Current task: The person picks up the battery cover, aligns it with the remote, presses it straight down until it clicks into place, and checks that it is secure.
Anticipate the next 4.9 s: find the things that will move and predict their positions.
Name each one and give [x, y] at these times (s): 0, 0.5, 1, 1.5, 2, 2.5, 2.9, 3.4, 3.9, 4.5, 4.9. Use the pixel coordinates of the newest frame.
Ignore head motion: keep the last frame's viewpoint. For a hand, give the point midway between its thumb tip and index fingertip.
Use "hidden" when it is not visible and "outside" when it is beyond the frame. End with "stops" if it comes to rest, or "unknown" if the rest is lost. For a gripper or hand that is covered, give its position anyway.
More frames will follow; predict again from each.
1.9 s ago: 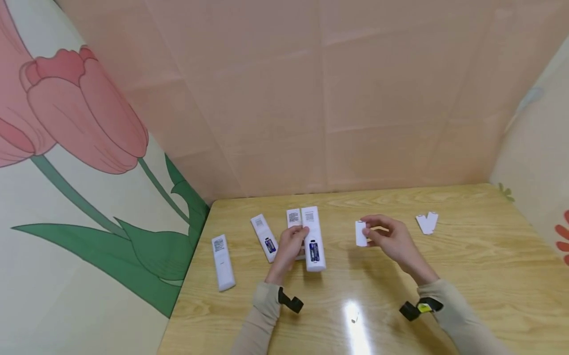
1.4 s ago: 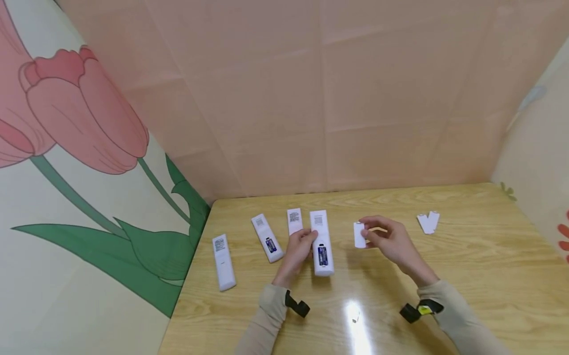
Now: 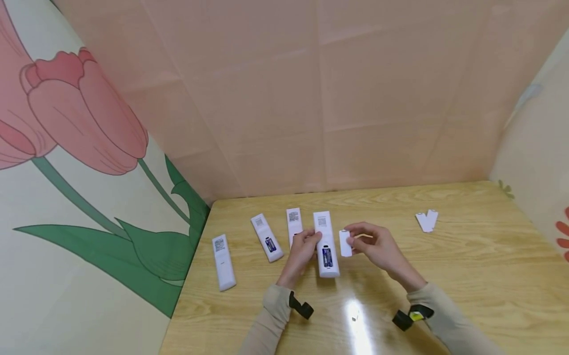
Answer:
white battery cover: [345, 243] [342, 245] [340, 247] [338, 253] [336, 259] stops
right hand: [357, 236] [354, 237] [352, 239] [351, 245] [349, 252] [347, 252] [346, 253] [345, 252] [346, 247] [343, 253] [344, 253]

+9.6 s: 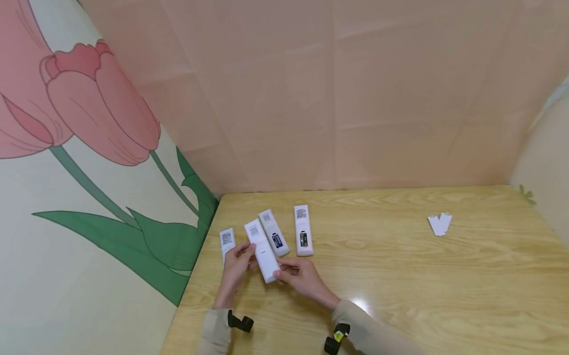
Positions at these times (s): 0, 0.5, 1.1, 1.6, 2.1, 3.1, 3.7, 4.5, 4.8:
white battery cover: [267, 263] [263, 260] [260, 257] stops
right hand: [286, 268] [282, 267] [278, 264] stops

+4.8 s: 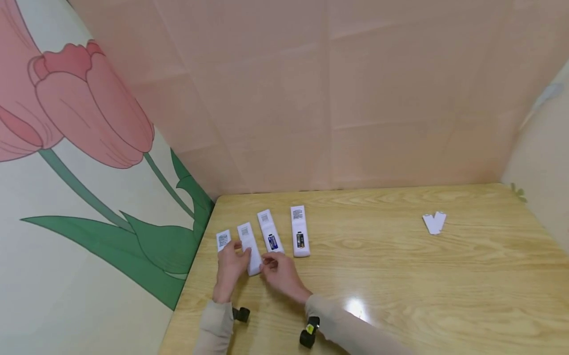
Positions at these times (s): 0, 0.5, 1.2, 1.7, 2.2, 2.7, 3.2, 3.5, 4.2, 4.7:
left hand: [256, 247] [260, 240] [268, 235] [278, 233] stops
right hand: [272, 264] [284, 255] [312, 243] [329, 240] [346, 232] [370, 224] [393, 215] [404, 212] [422, 209] [433, 212]

